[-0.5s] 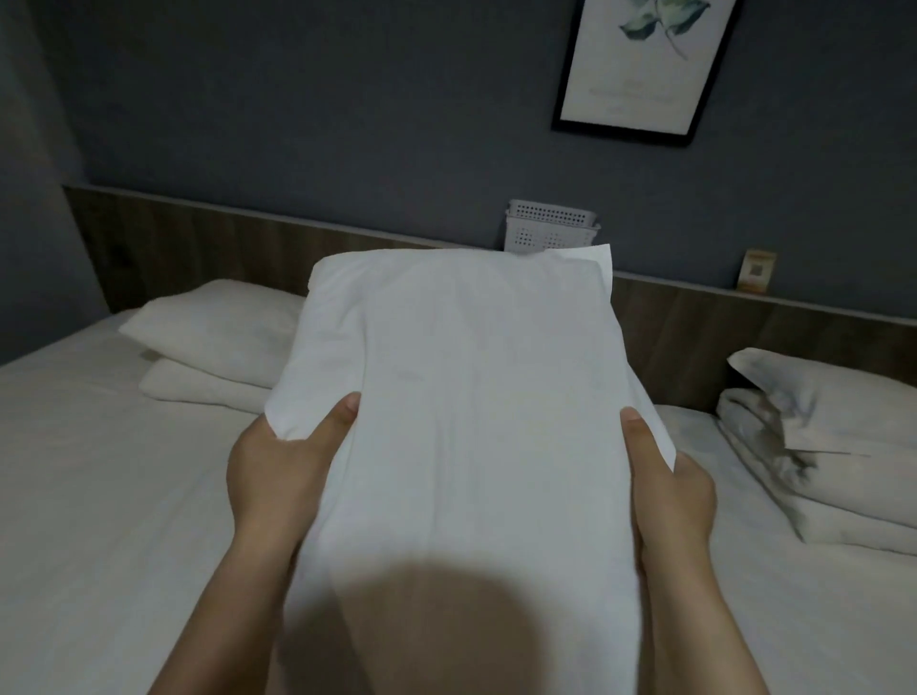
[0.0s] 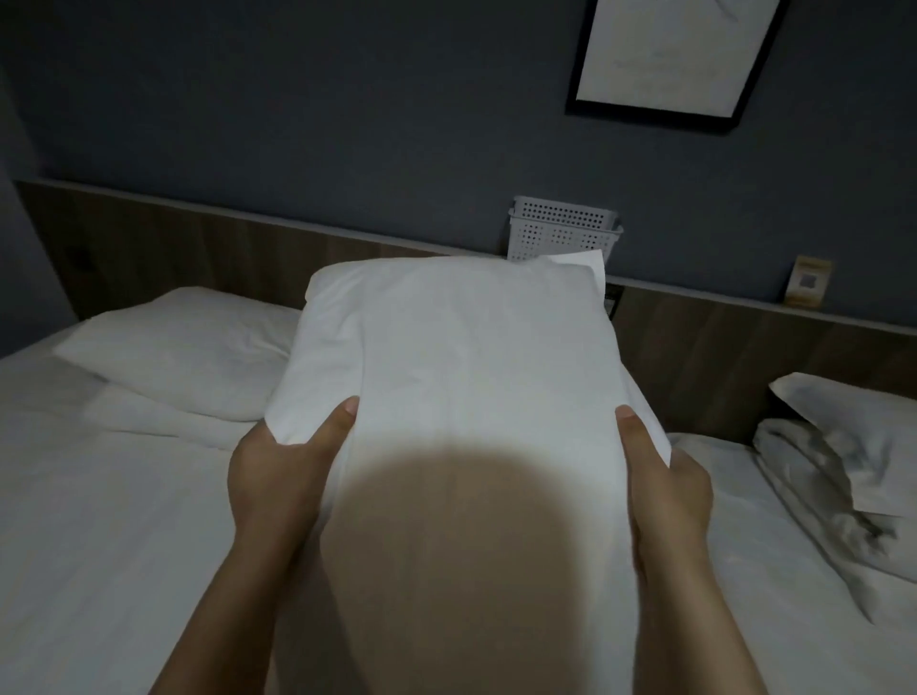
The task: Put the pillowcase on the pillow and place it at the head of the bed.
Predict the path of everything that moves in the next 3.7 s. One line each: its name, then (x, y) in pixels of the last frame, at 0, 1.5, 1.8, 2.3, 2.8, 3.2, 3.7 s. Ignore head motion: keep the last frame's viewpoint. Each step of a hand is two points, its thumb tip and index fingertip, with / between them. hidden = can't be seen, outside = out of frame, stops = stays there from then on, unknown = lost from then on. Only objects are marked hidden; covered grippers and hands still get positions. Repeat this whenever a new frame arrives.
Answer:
white pillow in pillowcase: (467, 480) (408, 270) (374, 270) (314, 283) (267, 258) (249, 310) (251, 307)
left hand: (350, 395)/(323, 412) (351, 244)/(331, 262) (318, 252)/(310, 268) (256, 260)/(228, 290) (205, 239)/(197, 257) (237, 298)/(180, 318) (241, 318)/(231, 346)
right hand: (628, 405)/(625, 440) (452, 234)/(457, 254) (412, 232)/(413, 249) (354, 243)/(353, 258) (290, 213)/(291, 226) (256, 280)/(265, 280) (280, 300)/(291, 292)

